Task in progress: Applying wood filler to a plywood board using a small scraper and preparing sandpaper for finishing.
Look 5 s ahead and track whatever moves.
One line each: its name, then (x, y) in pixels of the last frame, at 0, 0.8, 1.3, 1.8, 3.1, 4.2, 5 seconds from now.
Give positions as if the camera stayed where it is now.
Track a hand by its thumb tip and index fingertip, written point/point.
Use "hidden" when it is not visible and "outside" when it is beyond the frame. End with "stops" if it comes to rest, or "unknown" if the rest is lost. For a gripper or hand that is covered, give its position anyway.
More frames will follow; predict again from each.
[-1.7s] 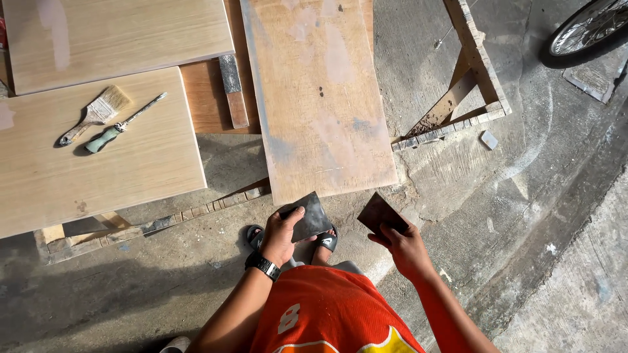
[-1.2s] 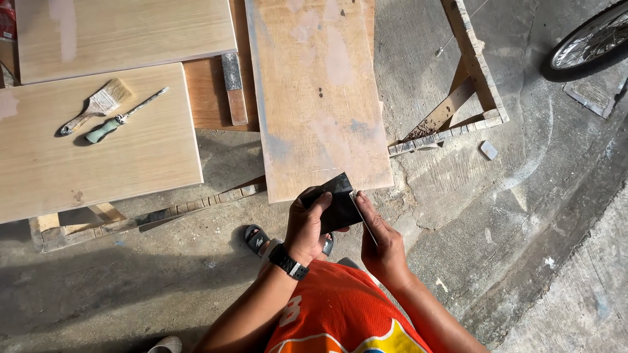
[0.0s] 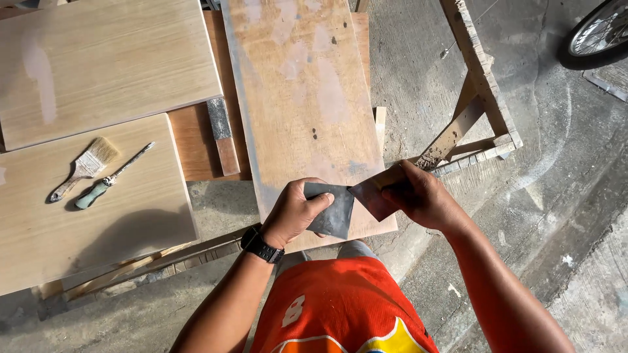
square metal scraper blade: (330, 210) (328, 166) (326, 166) (325, 166) (326, 170) (325, 166) outside
square metal scraper blade: (379, 193) (388, 100) (363, 56) (357, 59) (363, 78) (347, 96) outside
left hand: (323, 193)/(327, 192) (325, 160)/(314, 152) (329, 151)/(319, 147) (327, 151)/(319, 151) (326, 161)/(316, 148) (318, 154)/(322, 168) outside
right hand: (391, 195)/(395, 185) (396, 97)/(391, 95) (373, 53)/(362, 52) (375, 60)/(357, 58) (382, 83)/(364, 77) (362, 99)/(341, 95) outside

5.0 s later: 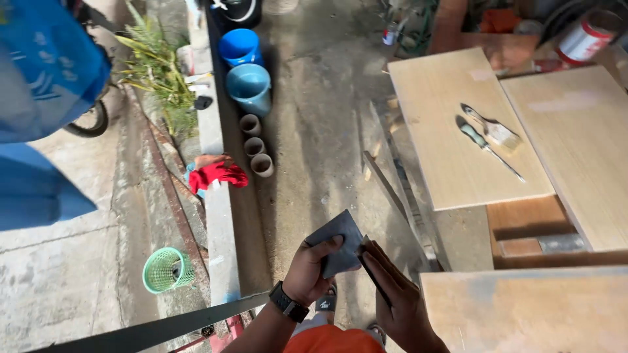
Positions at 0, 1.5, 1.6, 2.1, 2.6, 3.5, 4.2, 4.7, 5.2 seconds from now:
square metal scraper blade: (337, 244) (269, 156) (273, 143) (274, 100) (288, 88) (236, 68) (235, 48) (243, 55) (254, 56)
square metal scraper blade: (375, 277) (300, 153) (301, 143) (306, 94) (316, 77) (287, 68) (267, 76) (273, 77) (282, 73)
left hand: (342, 241)/(349, 234) (270, 150)/(273, 146) (277, 137)/(277, 137) (278, 90)/(278, 91) (291, 77)/(288, 80) (235, 61)/(232, 64) (215, 45)/(217, 71) (225, 50)/(223, 74) (236, 52)/(233, 76)
right hand: (381, 280)/(364, 254) (307, 160)/(284, 133) (310, 151)/(291, 127) (312, 98)/(289, 77) (324, 83)/(300, 58) (297, 80)/(272, 64) (286, 89)/(249, 63) (292, 94)/(257, 63) (298, 89)/(267, 59)

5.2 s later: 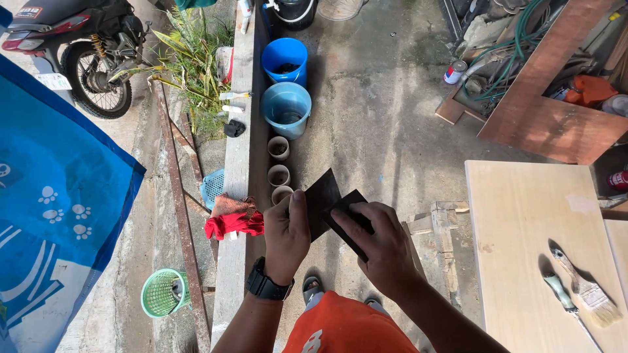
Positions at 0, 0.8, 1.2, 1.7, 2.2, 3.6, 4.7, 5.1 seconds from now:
square metal scraper blade: (319, 201) (305, 186) (317, 147) (335, 56) outside hidden outside outside
square metal scraper blade: (350, 223) (333, 186) (338, 166) (354, 72) (380, 8) outside outside outside
left hand: (297, 192)/(288, 223) (287, 169)/(284, 201) (302, 136)/(292, 159) (323, 48)/(320, 75) outside/(349, 5) (502, 20)/(504, 21) outside outside
right hand: (364, 239)/(337, 212) (344, 198)/(320, 172) (345, 192)/(329, 149) (366, 82)/(346, 54) (385, 16)/outside outside outside outside

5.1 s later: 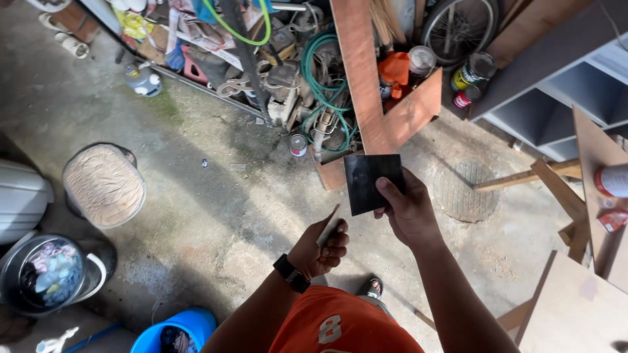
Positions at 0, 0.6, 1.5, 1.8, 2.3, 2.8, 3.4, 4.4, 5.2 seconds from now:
square metal scraper blade: (329, 227) (316, 219) (332, 209) (326, 201) (316, 183) (325, 184) (328, 179) hidden (415, 234)
square metal scraper blade: (374, 183) (353, 202) (367, 184) (369, 164) (352, 189) (366, 162) (358, 171) (372, 159) (460, 269)
left hand: (337, 205)/(341, 230) (326, 203)/(329, 219) (306, 181)/(308, 199) (310, 191)/(311, 197) (308, 189)/(306, 197) (321, 191)/(318, 197) (327, 190)/(323, 194) (322, 196)/(319, 200) (401, 211)/(398, 214)
right hand: (377, 176)/(380, 183) (359, 203)/(365, 206) (360, 168)/(355, 172) (376, 158)/(374, 165) (357, 192)/(356, 191) (371, 161)/(367, 169) (353, 164)/(350, 167) (382, 167)/(379, 174) (467, 277)/(460, 283)

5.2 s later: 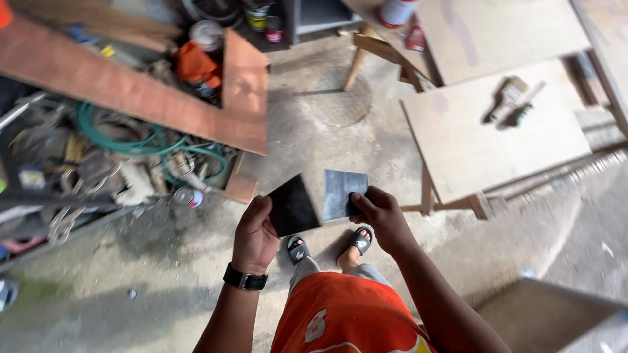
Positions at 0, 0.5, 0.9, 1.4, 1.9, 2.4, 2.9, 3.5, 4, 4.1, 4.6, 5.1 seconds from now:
square metal scraper blade: (292, 206) (403, 194) (461, 208) (455, 181) (463, 174) (483, 174) (491, 156) (494, 171) (492, 158) (495, 166) (508, 163) (523, 155)
square metal scraper blade: (345, 194) (458, 219) (488, 230) (519, 223) (510, 196) (501, 179) (488, 175) (495, 185) (493, 178) (493, 187) (507, 186) (522, 177)
left hand: (266, 201)/(266, 205) (389, 180)/(387, 190) (449, 194)/(444, 201) (447, 171)/(443, 170) (459, 164)/(456, 163) (495, 162)/(495, 166) (486, 157)/(484, 162) (492, 174)/(484, 176) (493, 160)/(484, 163) (496, 169)/(486, 171) (509, 166)/(499, 172) (525, 162)/(512, 167)
right hand: (353, 196)/(355, 203) (460, 225)/(459, 230) (496, 238)/(496, 240) (517, 235)/(524, 234) (510, 191)/(510, 192) (500, 187)/(503, 184) (486, 187)/(486, 189) (522, 187)/(516, 187) (542, 219)/(518, 222) (544, 209)/(547, 214) (562, 224)/(534, 224) (559, 193)/(567, 198)

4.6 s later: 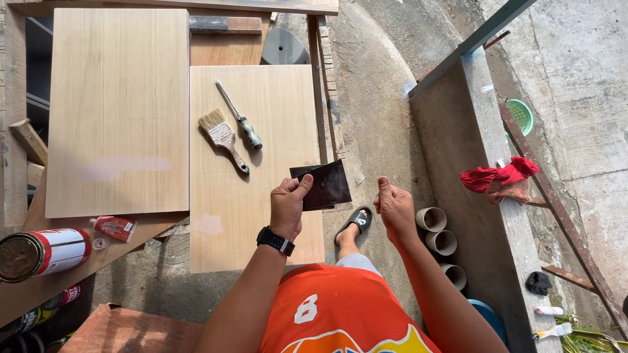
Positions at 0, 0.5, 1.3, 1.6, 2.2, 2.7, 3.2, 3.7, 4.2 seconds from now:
square metal scraper blade: (302, 174) (298, 168) (304, 217) (271, 212) (352, 206) (350, 201) (348, 197) (348, 195) (347, 200)
square metal scraper blade: (326, 185) (322, 179) (346, 226) (364, 205) (379, 194) (360, 209) (352, 206) (349, 204) (361, 205)
left hand: (306, 176)/(309, 184) (306, 172)/(308, 181) (306, 224)/(306, 210) (265, 217)/(244, 202) (352, 210)/(346, 208) (353, 208)/(361, 215) stops
right hand: (382, 177)/(373, 202) (351, 181)/(358, 169) (344, 231)/(340, 217) (368, 200)/(368, 202) (384, 203)/(374, 186) (376, 213)/(357, 202) (362, 204)/(348, 198) (361, 198)/(346, 196) (375, 197)/(359, 196)

